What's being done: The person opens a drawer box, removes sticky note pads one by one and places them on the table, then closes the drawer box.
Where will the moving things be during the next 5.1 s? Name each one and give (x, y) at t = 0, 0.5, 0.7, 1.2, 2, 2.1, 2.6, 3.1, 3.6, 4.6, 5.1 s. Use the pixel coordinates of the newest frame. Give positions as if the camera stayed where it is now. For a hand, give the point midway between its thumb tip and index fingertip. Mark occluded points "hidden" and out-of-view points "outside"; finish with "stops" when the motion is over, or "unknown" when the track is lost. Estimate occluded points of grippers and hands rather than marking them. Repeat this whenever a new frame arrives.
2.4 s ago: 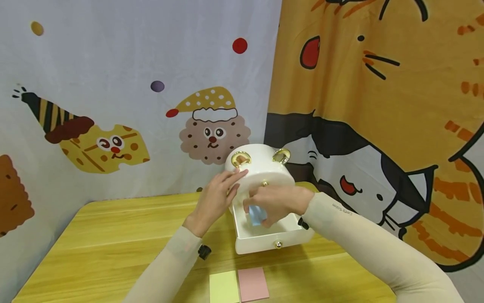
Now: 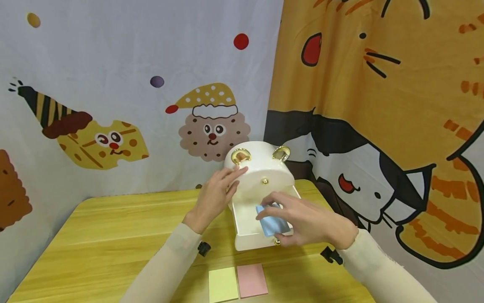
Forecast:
blue sticky note pad: (272, 220) (273, 229) (272, 233) (270, 244) (266, 255) (264, 258) (257, 275) (264, 277) (276, 273) stops
right hand: (269, 230) (270, 240) (269, 244) (266, 255) (262, 267) (259, 269) (252, 289) (258, 289) (270, 283) stops

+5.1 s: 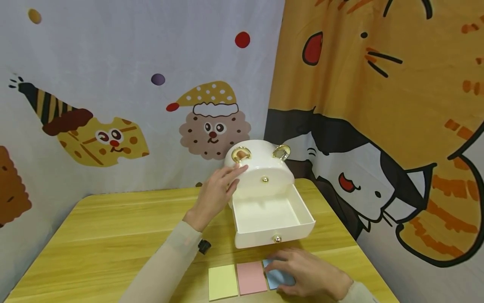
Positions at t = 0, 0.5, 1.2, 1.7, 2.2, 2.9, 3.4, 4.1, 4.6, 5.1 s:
white rectangular drawer with gold knob: (273, 224) (273, 224) (273, 224) (273, 224) (273, 224) (273, 224) (272, 218) (268, 209) (266, 205) (264, 202)
right hand: (271, 283) (272, 273) (274, 251) (276, 246) (275, 246) (275, 245) (274, 237) (269, 223) (268, 218) (265, 209)

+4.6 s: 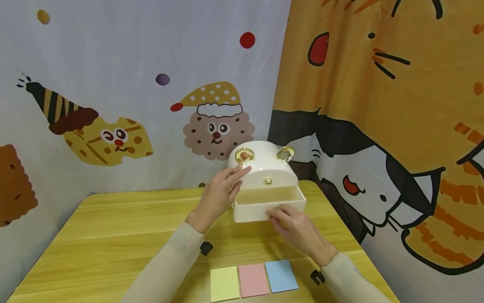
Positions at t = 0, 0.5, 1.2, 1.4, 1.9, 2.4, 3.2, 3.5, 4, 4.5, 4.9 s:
white rectangular drawer with gold knob: (269, 207) (267, 204) (265, 200) stops
right hand: (271, 219) (268, 211) (265, 204) (265, 203) (263, 202) (264, 201) (263, 202) (264, 202) (262, 204) (261, 216) (260, 218)

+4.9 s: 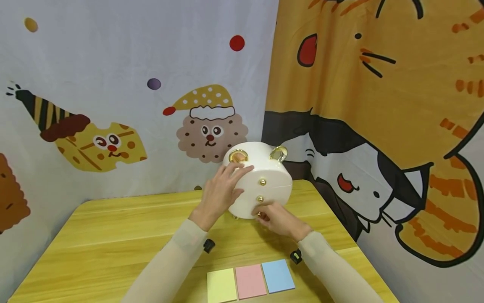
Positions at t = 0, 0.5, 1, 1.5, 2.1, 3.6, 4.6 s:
white curved drawer with gold knob: (258, 214) (258, 214) (258, 214) (259, 215) (261, 219) (263, 228) (266, 234)
right hand: (256, 218) (258, 218) (258, 218) (260, 224) (263, 232) (267, 245) (269, 254)

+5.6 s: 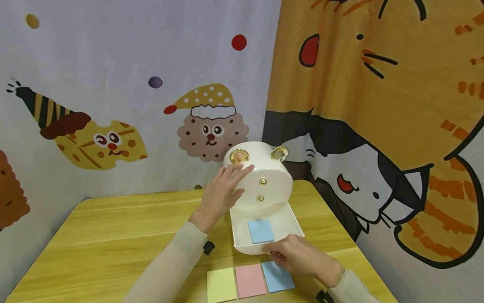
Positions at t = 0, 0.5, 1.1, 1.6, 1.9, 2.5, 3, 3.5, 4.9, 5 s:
right hand: (269, 257) (271, 248) (271, 235) (264, 234) (261, 233) (257, 236) stops

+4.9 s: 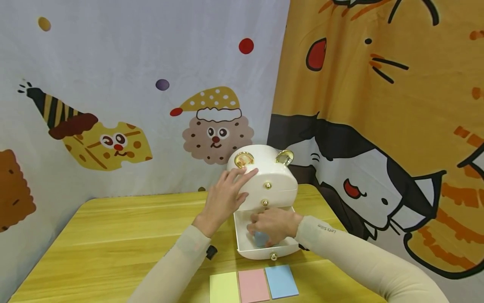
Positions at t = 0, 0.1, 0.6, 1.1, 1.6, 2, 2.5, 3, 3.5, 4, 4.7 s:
blue sticky note pad: (262, 237) (263, 237) (263, 236) (264, 237) (264, 237) (263, 236) (262, 233) (262, 231) (264, 230) (265, 228) (268, 226)

